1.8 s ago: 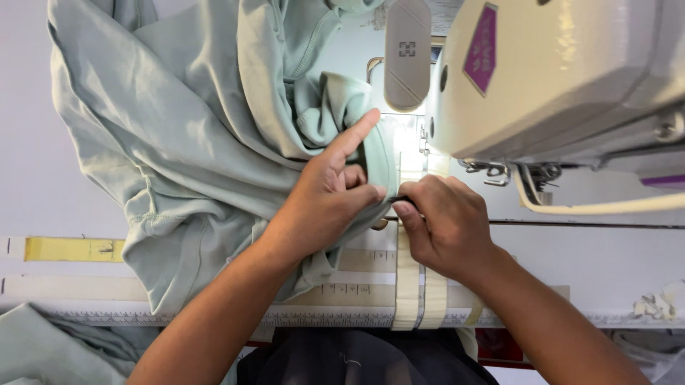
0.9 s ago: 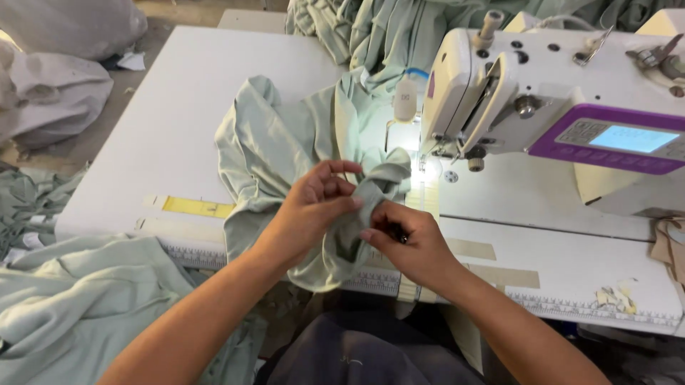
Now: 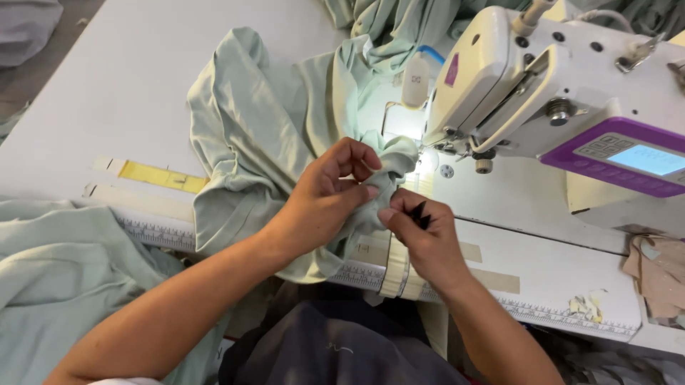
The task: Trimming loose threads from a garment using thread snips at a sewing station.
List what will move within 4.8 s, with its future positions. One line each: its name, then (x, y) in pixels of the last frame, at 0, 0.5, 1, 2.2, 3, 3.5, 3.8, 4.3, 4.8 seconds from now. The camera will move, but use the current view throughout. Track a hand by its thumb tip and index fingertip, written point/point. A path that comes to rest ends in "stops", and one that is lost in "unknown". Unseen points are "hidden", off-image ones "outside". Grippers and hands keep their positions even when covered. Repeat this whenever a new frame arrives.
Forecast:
mint green T-shirt: (284, 144) (296, 151) (307, 160) (290, 145) (289, 143) (292, 141) (292, 137) (291, 135) (292, 124)
black thread snips: (421, 218) (440, 199) (379, 242) (409, 165) (409, 167) (430, 171) (417, 188) (426, 191) (418, 181)
left hand: (373, 186)/(380, 163) (324, 228)/(346, 198) (328, 71)/(346, 66) (385, 162)/(395, 131) (385, 158)/(393, 130) (385, 159)/(393, 129) (388, 156)/(396, 127) (372, 140)/(372, 108) (387, 130)/(391, 76)
right hand: (381, 211)/(391, 224) (394, 196)/(398, 210) (365, 219)/(366, 205) (403, 164)/(408, 152) (403, 166)/(403, 154) (403, 167)/(409, 162) (404, 163)/(402, 166) (412, 170)/(407, 182) (391, 162)/(406, 159)

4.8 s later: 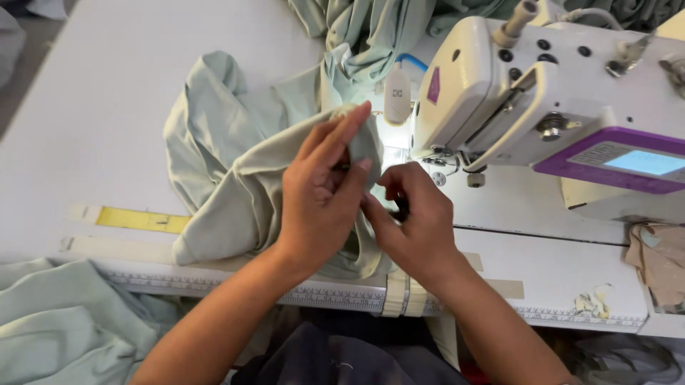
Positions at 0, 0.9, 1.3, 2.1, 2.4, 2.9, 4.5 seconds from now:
mint green T-shirt: (257, 166) (273, 155) (266, 156) (269, 163) (271, 163) (258, 158) (301, 217)
black thread snips: (400, 207) (420, 293) (458, 251) (458, 223) (454, 204) (458, 228) (492, 114)
left hand: (361, 160)/(358, 105) (186, 98)/(129, 11) (362, 188)/(355, 108) (367, 211)/(382, 141) (371, 222)/(386, 153) (372, 188)/(327, 85) (282, 192)/(283, 191)
right hand: (370, 190)/(385, 185) (397, 278)/(404, 298) (412, 231)/(420, 223) (430, 187)/(426, 193) (438, 175)/(429, 182) (433, 196)/(422, 205) (416, 104)/(420, 127)

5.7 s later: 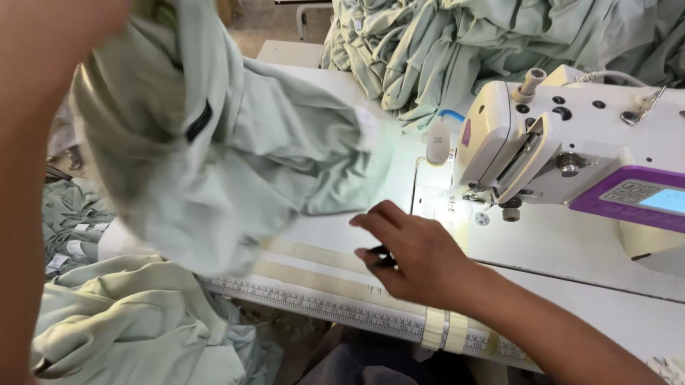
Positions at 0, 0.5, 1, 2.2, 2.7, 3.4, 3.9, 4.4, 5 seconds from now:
mint green T-shirt: (214, 144) (323, 183) (320, 192) (325, 196) (323, 197) (324, 195) (325, 194) (328, 192) (331, 186)
black thread snips: (382, 258) (440, 260) (445, 233) (449, 223) (446, 224) (446, 223) (447, 224) (471, 224) (443, 276)
left hand: (225, 41)/(226, 29) (406, 203)/(421, 180) (424, 204)/(439, 194) (424, 214)/(440, 200) (426, 217)/(439, 199) (425, 217)/(440, 200) (426, 216)/(440, 201) (427, 222)/(443, 203) (391, 250)/(414, 229)
right hand: (362, 251)/(354, 222) (427, 252)/(424, 235) (438, 237)/(437, 218) (439, 223)/(448, 218) (441, 220)/(451, 225) (440, 219)/(450, 225) (441, 221)/(451, 227) (458, 226)/(457, 226) (410, 256)/(413, 258)

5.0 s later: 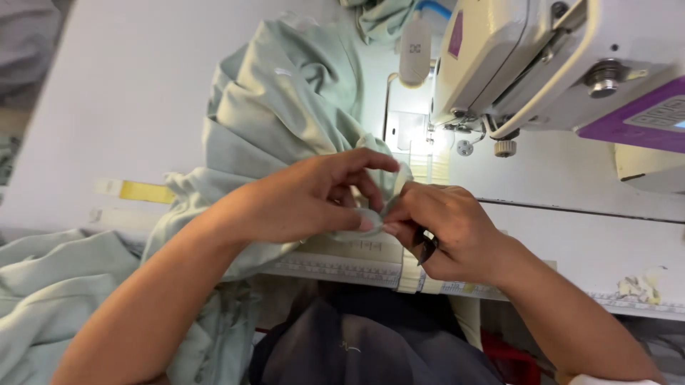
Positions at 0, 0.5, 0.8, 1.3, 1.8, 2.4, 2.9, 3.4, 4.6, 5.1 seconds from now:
mint green T-shirt: (273, 139) (248, 229) (123, 286) (225, 247) (267, 231) (99, 91) (271, 137) (270, 147) stops
black thread snips: (426, 244) (422, 320) (435, 312) (422, 184) (497, 91) (318, 266) (438, 173) stops
left hand: (361, 219)/(389, 185) (290, 214)/(284, 242) outside (175, 112)/(184, 122) (170, 89)/(179, 94) outside (406, 157)/(412, 127) (407, 160)/(414, 125) (405, 168)/(416, 133) (406, 165)/(414, 127)
right hand: (386, 223)/(390, 224) (353, 307)/(348, 308) (401, 284)/(404, 297) (361, 151)/(362, 151) (423, 90)/(412, 111) (301, 243)/(281, 215) (420, 174)/(433, 172) (423, 165)/(440, 170) (428, 171)/(437, 175) (427, 169)/(442, 173)

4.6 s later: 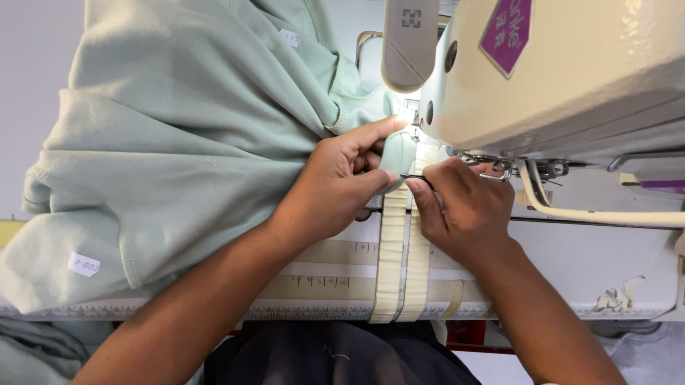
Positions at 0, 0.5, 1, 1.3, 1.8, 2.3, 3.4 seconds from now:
black thread snips: (418, 180) (424, 183) (415, 187) (423, 189) (418, 187) (415, 189) (416, 199)
left hand: (384, 175)/(401, 123) (387, 176)/(397, 115) (390, 179)/(402, 121) (392, 177)/(404, 110) (390, 176)/(391, 108) (391, 177)/(394, 112) (391, 177)/(401, 118)
right hand: (414, 179)/(424, 181) (415, 182)/(432, 181) (414, 186)/(429, 193) (420, 189)/(432, 194) (415, 187)/(429, 189) (414, 187)/(429, 191) (414, 200)/(427, 202)

